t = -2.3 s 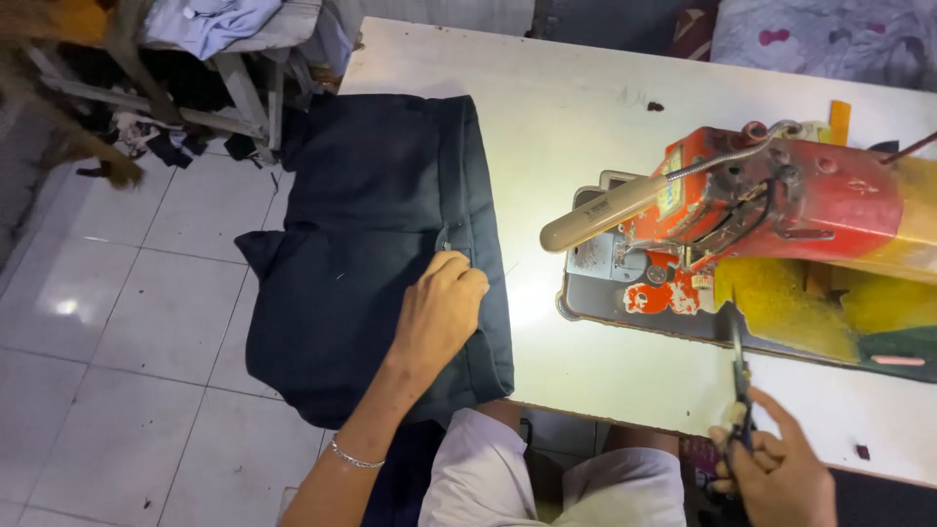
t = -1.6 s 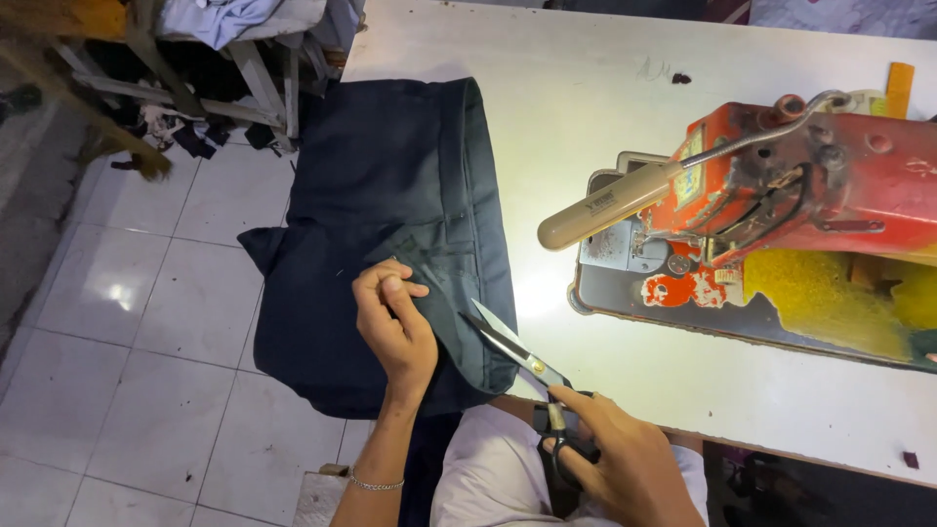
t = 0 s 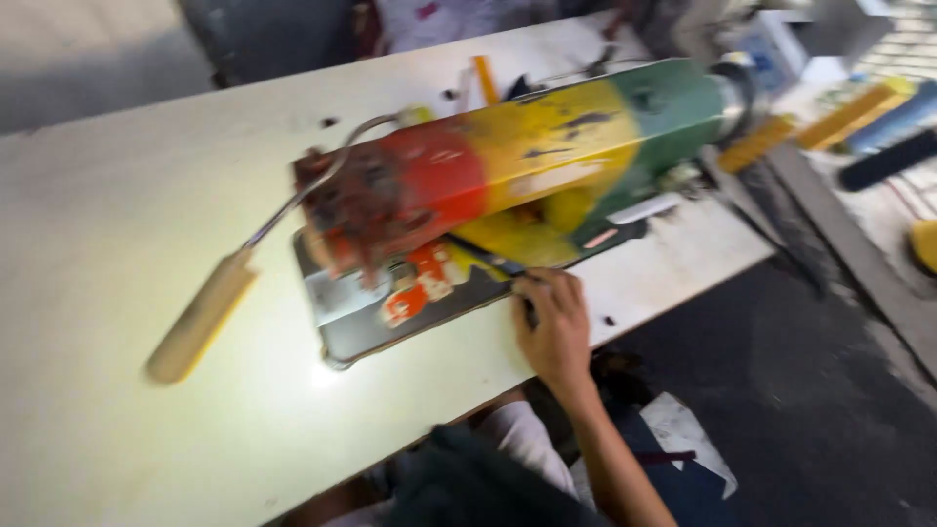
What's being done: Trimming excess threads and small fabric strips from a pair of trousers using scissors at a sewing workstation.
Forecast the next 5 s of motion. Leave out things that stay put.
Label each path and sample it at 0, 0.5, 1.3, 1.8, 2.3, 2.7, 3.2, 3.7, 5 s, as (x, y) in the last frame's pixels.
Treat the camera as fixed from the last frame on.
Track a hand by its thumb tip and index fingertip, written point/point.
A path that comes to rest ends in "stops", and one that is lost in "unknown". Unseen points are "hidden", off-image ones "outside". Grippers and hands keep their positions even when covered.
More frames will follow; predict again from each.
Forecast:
long dark fabric strip: (761, 227) (761, 227) (538, 381) outside outside outside outside outside outside
right hand: (518, 298)/(518, 285) (601, 282)/(608, 284) (557, 417)/(541, 423) (426, 406)/(424, 409) (340, 430)/(322, 437) (433, 364)/(423, 355) (490, 361)/(480, 332) (453, 414)/(447, 423) (549, 304)/(527, 275)

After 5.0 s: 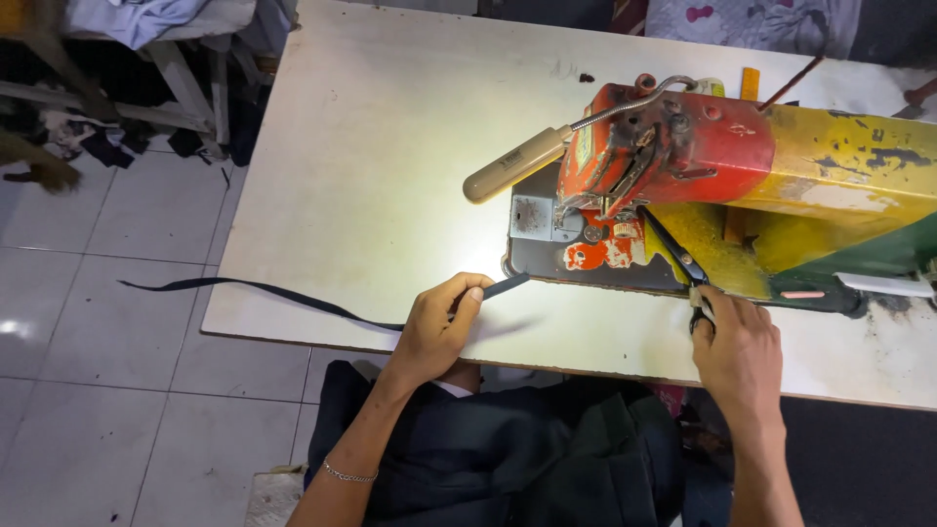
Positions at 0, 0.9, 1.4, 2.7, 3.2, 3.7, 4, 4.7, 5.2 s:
black tailor's scissors: (693, 274) (580, 364) (577, 364) (431, 257) (429, 262) (424, 264) (423, 262) (501, 377) (541, 399)
long dark fabric strip: (329, 307) (339, 315) (339, 316) (396, 316) (396, 314) (376, 311) (363, 314) (406, 288) (540, 315)
left hand: (473, 291)/(494, 299) (497, 299)/(502, 315) (495, 303)/(501, 320) (402, 315)/(385, 313) (399, 316)/(387, 310) (357, 311)/(354, 310) (336, 318)/(337, 312) (391, 302)/(391, 309) (526, 322)/(525, 329)
right hand: (712, 324)/(705, 287) (570, 438)/(589, 372) (573, 438)/(589, 369) (442, 307)/(450, 269) (426, 312)/(449, 268) (427, 315)/(444, 271) (424, 314)/(443, 271) (486, 444)/(500, 386) (534, 457)/(543, 409)

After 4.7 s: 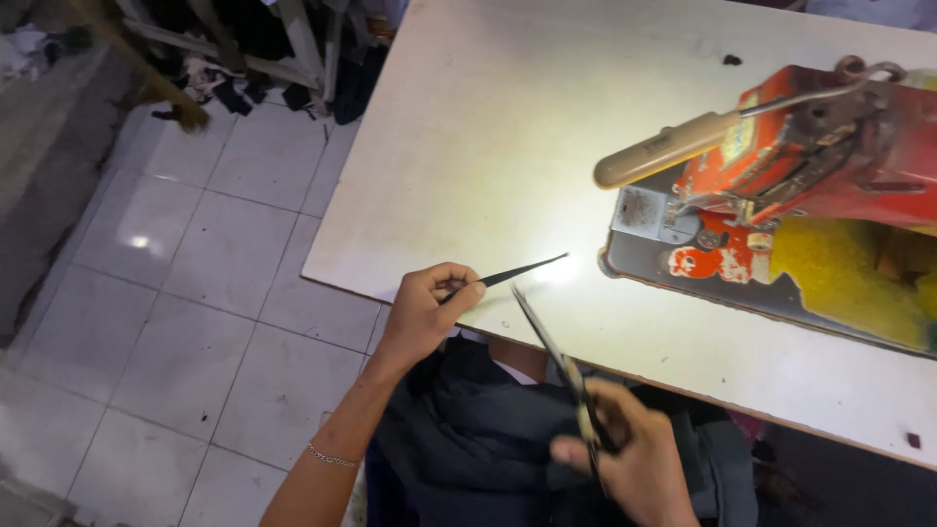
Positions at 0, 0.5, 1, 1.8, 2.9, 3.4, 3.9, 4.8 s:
black tailor's scissors: (571, 381) (627, 414) (623, 405) (729, 384) (733, 302) (662, 457) (634, 427) (773, 351)
long dark fabric strip: (498, 277) (639, 330) (640, 338) (646, 405) (629, 316) (663, 324) (643, 338) (690, 376)
left hand: (481, 289)/(479, 295) (622, 335)/(619, 343) (623, 340)/(621, 352) (655, 415)/(655, 392) (606, 316)/(605, 314) (643, 330)/(638, 343) (627, 343)/(626, 355) (717, 381)/(692, 328)
right hand: (553, 450)/(576, 394) (602, 475)/(616, 426) (596, 457)/(612, 409) (669, 415)/(688, 392) (692, 313)/(720, 301) (637, 499)/(648, 457) (605, 478)/(624, 431) (723, 378)/(736, 359)

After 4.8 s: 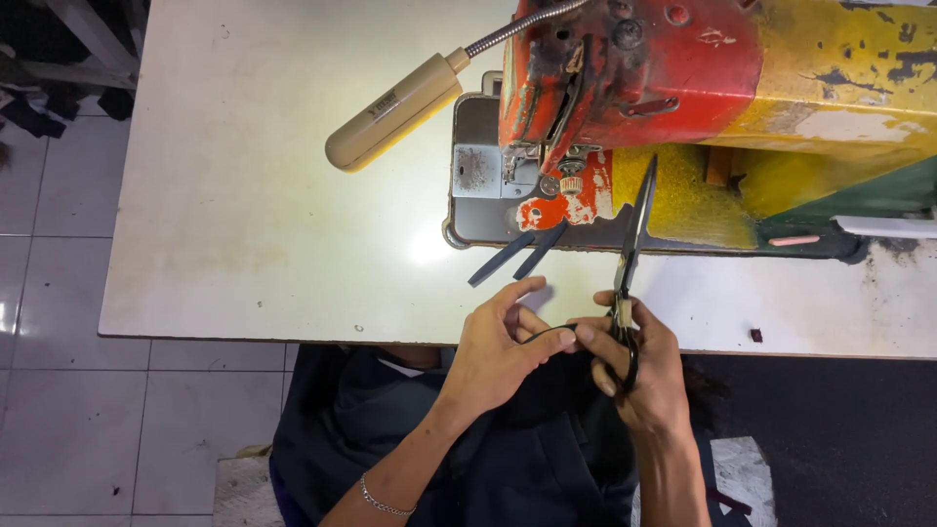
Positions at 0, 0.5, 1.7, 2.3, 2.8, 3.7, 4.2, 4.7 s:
black tailor's scissors: (624, 285) (612, 230) (625, 359) (554, 371) (551, 374) (625, 224) (624, 230) (574, 396)
long dark fabric strip: (553, 331) (524, 267) (493, 261) (527, 294) (499, 300) (514, 277) (489, 270) (558, 306)
left hand: (570, 335)/(548, 281) (514, 279)/(514, 264) (492, 267)/(496, 270) (508, 311)/(509, 323) (503, 306)/(503, 310) (518, 278)/(516, 262) (501, 270)/(501, 263) (542, 318)/(540, 324)
right hand: (583, 325)/(596, 301) (569, 252)/(597, 226) (592, 413)/(632, 366) (527, 441)/(545, 374) (534, 430)/(542, 385) (588, 265)/(612, 243) (582, 271)/(613, 253) (550, 451)/(561, 407)

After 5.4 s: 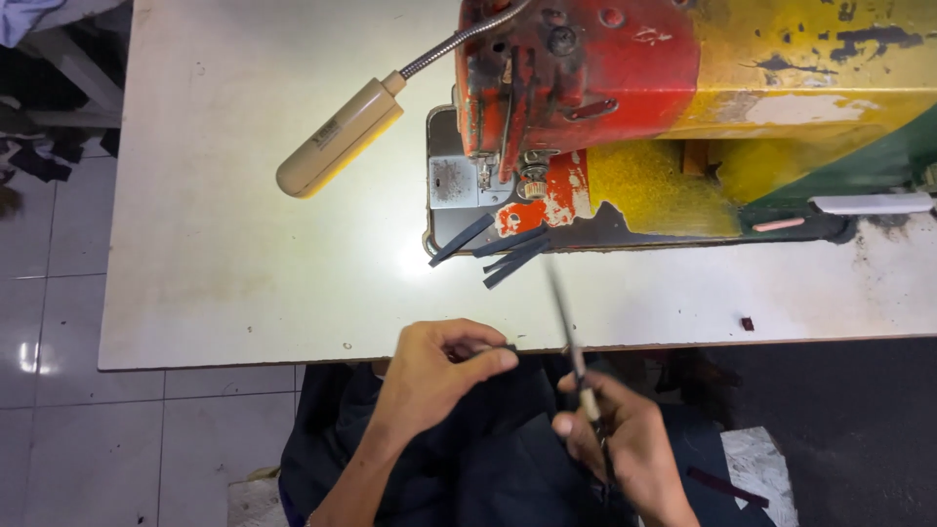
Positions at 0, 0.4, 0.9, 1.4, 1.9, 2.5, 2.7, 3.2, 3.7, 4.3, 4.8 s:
black tailor's scissors: (581, 373) (587, 313) (572, 224) (575, 221) (578, 221) (550, 410) (545, 400) (553, 399) (613, 342) (607, 205) (631, 381)
long dark fabric strip: (498, 348) (535, 359) (496, 288) (495, 285) (499, 285) (510, 288) (512, 300) (517, 301) (543, 362) (535, 278) (508, 288)
left hand: (515, 356)/(507, 348) (551, 376)/(528, 365) (487, 294)/(482, 287) (482, 294)/(478, 287) (482, 294)/(478, 285) (492, 310)/(498, 313) (493, 320)/(497, 325) (499, 323)/(502, 325) (548, 381)/(537, 362) (520, 297)/(519, 292) (488, 308)/(499, 313)
right hand: (554, 418)/(561, 392) (552, 364)/(562, 334) (545, 256)/(568, 232) (550, 254)/(577, 234) (547, 254)/(573, 231) (538, 469)/(548, 413) (533, 453)/(540, 401) (532, 453)/(541, 399) (568, 384)/(580, 354) (580, 241)/(599, 219) (616, 447)/(622, 393)

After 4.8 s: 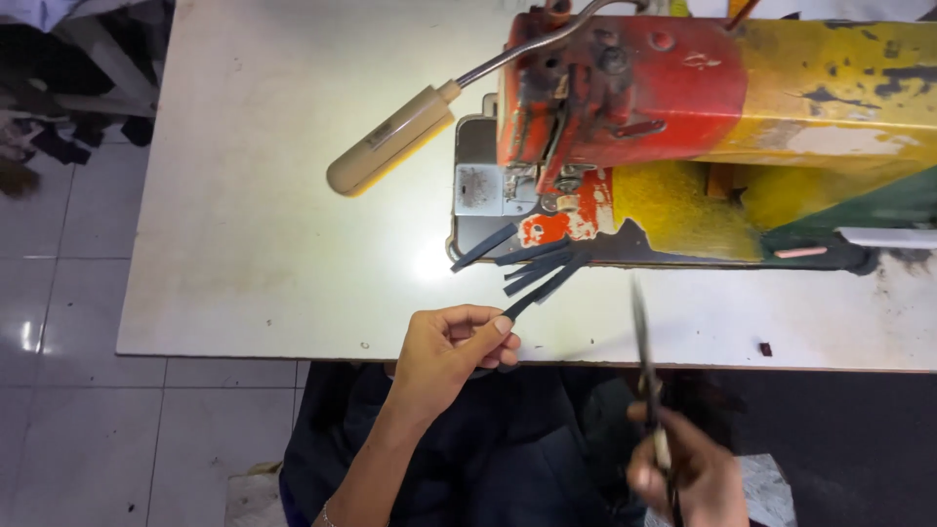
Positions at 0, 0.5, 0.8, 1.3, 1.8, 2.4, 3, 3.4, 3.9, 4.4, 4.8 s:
dark navy trousers: (483, 446) (483, 446) (483, 446) (483, 446) (483, 446) (483, 446) (483, 446) (420, 507) outside outside (185, 266)
black tailor's scissors: (650, 403) (568, 420) (565, 415) (836, 416) outside (756, 400) (658, 251) (665, 269) stops
long dark fabric strip: (527, 300) (536, 320) (506, 330) hidden hidden hidden hidden hidden hidden hidden hidden
bunch of short dark fabric pieces: (530, 263) (530, 263) (530, 263) (530, 263) (555, 277) (699, 252) stops
left hand: (506, 319)/(516, 325) (516, 341)/(521, 352) (507, 333)/(513, 338) (594, 436)/(597, 436) (575, 319)/(501, 233) (601, 291)/(614, 253) (513, 485)/(539, 466) outside/(527, 524) unknown
right hand: (626, 466)/(632, 412) (553, 481)/(566, 422) (546, 470)/(559, 422) (766, 437)/(796, 420) (911, 479)/outside (711, 442)/(760, 400) (681, 325)/(681, 280) outside outside (148, 505)/(163, 476) (426, 391)/(420, 385)

